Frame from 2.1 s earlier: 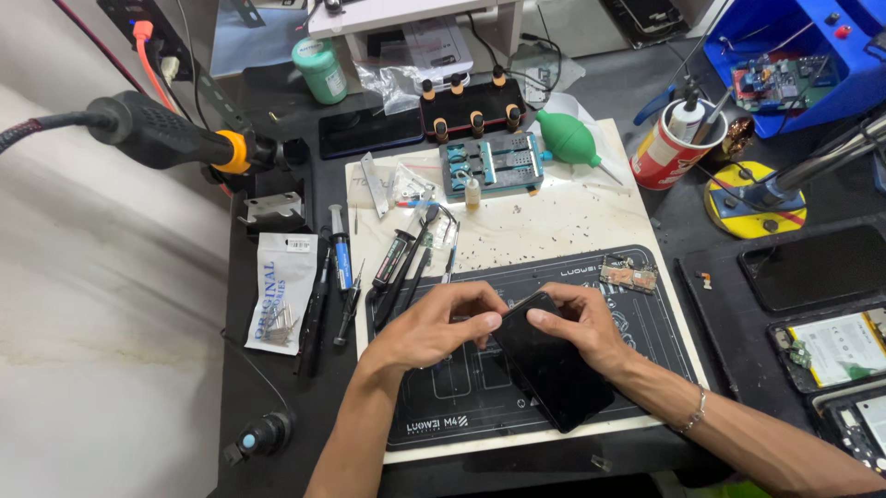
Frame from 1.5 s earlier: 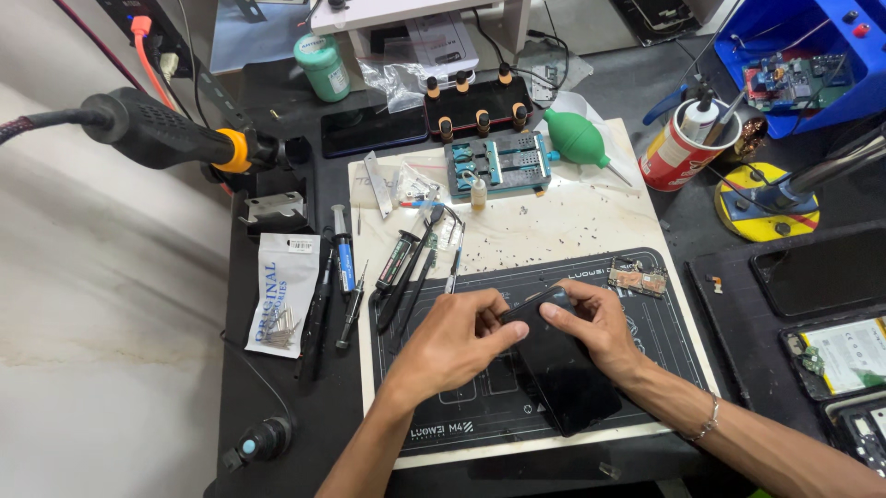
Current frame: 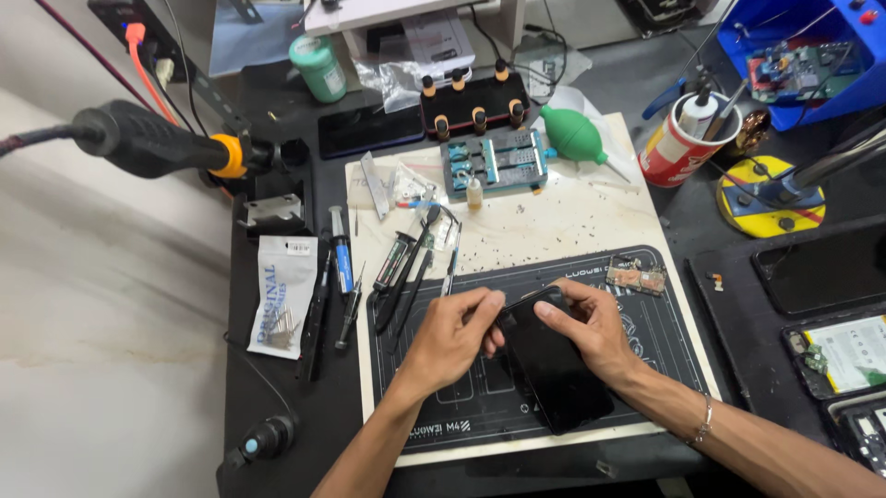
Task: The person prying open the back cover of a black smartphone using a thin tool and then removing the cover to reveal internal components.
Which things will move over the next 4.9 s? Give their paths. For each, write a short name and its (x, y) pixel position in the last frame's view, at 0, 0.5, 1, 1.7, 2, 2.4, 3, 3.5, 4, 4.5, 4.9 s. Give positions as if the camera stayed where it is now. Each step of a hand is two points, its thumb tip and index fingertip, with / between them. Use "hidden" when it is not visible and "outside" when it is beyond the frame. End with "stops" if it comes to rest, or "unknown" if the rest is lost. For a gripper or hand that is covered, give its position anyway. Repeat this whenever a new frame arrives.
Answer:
left hand: (500, 298)/(506, 323) (504, 302)/(500, 319) (493, 311)/(506, 309) (505, 305)/(503, 322) (498, 297)/(494, 318) (511, 315)/(508, 316) (502, 302)/(499, 319) (510, 340)/(511, 311) (506, 316)/(508, 313) (507, 343)/(514, 313) (509, 333)/(517, 307)
right hand: (542, 311)/(537, 314) (542, 311)/(536, 314) (545, 310)/(540, 315) (534, 330)/(522, 313) (533, 325)/(523, 312) (531, 324)/(522, 311) (527, 332)/(522, 329) (533, 328)/(527, 325) (530, 331)/(528, 332) stops

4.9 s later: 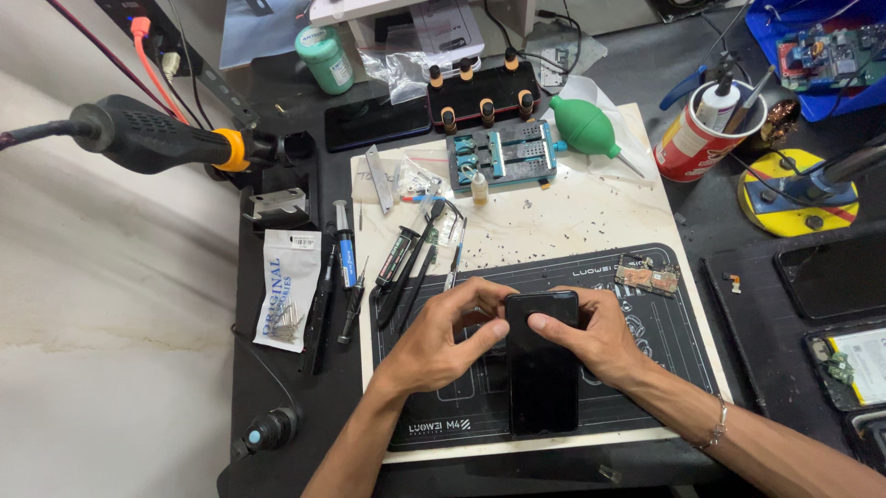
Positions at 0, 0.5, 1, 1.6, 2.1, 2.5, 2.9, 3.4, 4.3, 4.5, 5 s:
left hand: (507, 330)/(516, 302) (504, 315)/(513, 305) (509, 344)/(517, 302) (507, 349)/(515, 301) (508, 363)/(519, 293) (510, 354)/(516, 294) (510, 312)/(511, 302) (513, 349)/(517, 293) (508, 347)/(520, 284) (511, 335)/(520, 291) (508, 333)/(520, 283)

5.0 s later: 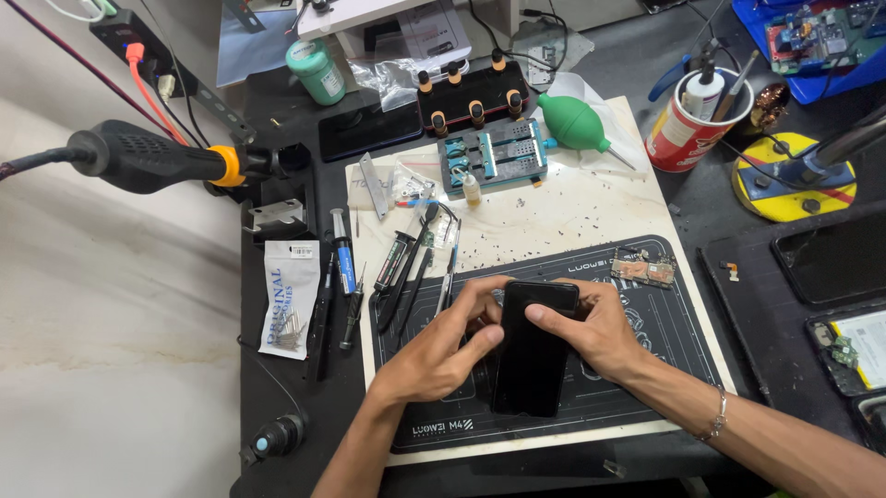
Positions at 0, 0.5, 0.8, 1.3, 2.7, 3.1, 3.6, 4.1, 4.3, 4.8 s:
black smartphone: (533, 349) (530, 348) (531, 349) (525, 348) (525, 356) stops
left hand: (501, 332)/(511, 282) (496, 316)/(503, 288) (495, 315)/(503, 285) (490, 310)/(497, 288) (489, 324)/(499, 295) (490, 334)/(500, 287) (484, 318)/(496, 298) (487, 301)/(496, 301) (493, 306)/(500, 298) (492, 305)/(496, 304)

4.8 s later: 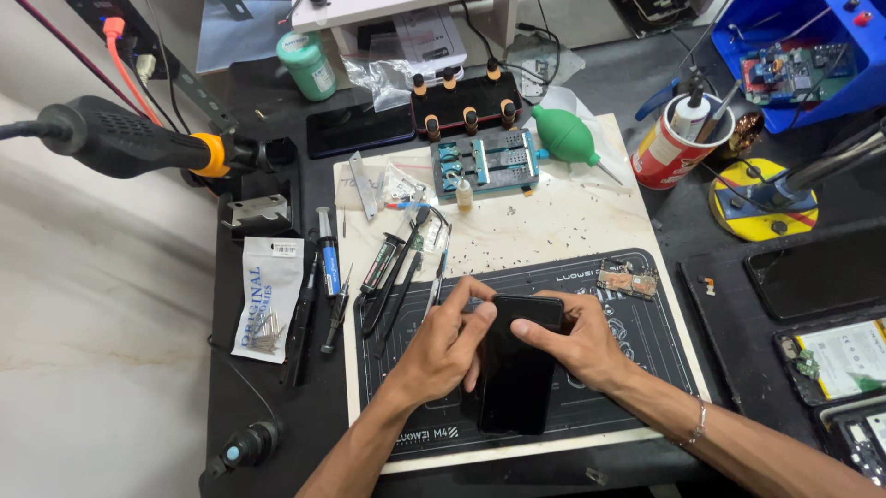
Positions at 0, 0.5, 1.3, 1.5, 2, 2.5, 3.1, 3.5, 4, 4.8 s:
black smartphone: (521, 364) (525, 363) (529, 361) (527, 368) (531, 377) stops
left hand: (489, 309)/(491, 308) (495, 323)/(500, 305) (496, 321)/(505, 303) (494, 311)/(497, 312) (493, 322)/(498, 318) (498, 307)/(486, 334) (502, 318)/(482, 337) (489, 326)/(482, 342) (484, 304)/(491, 300) (500, 317)/(484, 336)
right hand: (518, 329)/(517, 328) (524, 327)/(521, 325) (524, 327)/(522, 326) (522, 335)/(517, 329) (522, 341)/(517, 337) (520, 349)/(517, 345) (515, 352)/(517, 352) (518, 353)/(513, 349) (512, 360)/(512, 358) (517, 349)/(512, 346)

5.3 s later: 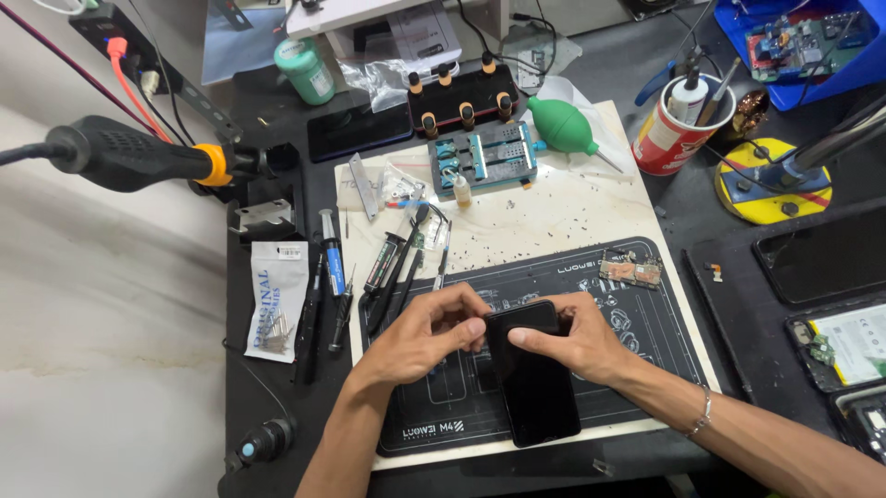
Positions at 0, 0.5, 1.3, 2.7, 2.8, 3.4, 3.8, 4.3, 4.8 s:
black smartphone: (533, 373) (529, 371) (532, 373) (534, 372) (531, 374) (529, 366) (528, 361) (524, 355) (525, 352)
left hand: (486, 322)/(487, 323) (489, 317)/(490, 317) (491, 316)/(482, 327) (495, 346)/(489, 333) (492, 329)/(489, 333) (496, 342)/(488, 329) (494, 351)/(493, 320) (493, 352)/(495, 312) (492, 344)/(496, 302)
right hand: (517, 337)/(515, 335) (520, 333)/(512, 328) (517, 340)/(508, 331) (517, 335)/(514, 332) (514, 335)/(514, 335) (517, 327)/(517, 329) (521, 321)/(517, 321) (521, 318)/(517, 316) (522, 315)/(518, 313)

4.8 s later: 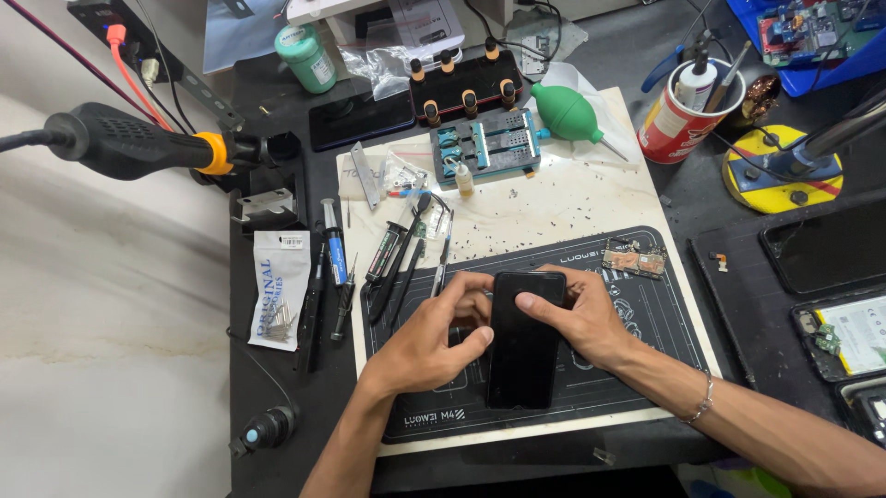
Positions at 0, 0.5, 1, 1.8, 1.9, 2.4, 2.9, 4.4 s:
left hand: (490, 332)/(496, 290) (489, 301)/(491, 296) (480, 288)/(492, 301) (491, 287)/(489, 311) (492, 303)/(486, 307) (485, 269)/(493, 304) (493, 303)/(485, 310) (487, 330)/(490, 294)
right hand: (522, 303)/(518, 302) (518, 305)/(518, 308) (515, 310)/(517, 312) (518, 314)/(514, 312) (516, 312)/(516, 313) (516, 315)/(511, 309) (517, 314)/(509, 306) (513, 327)/(507, 298)

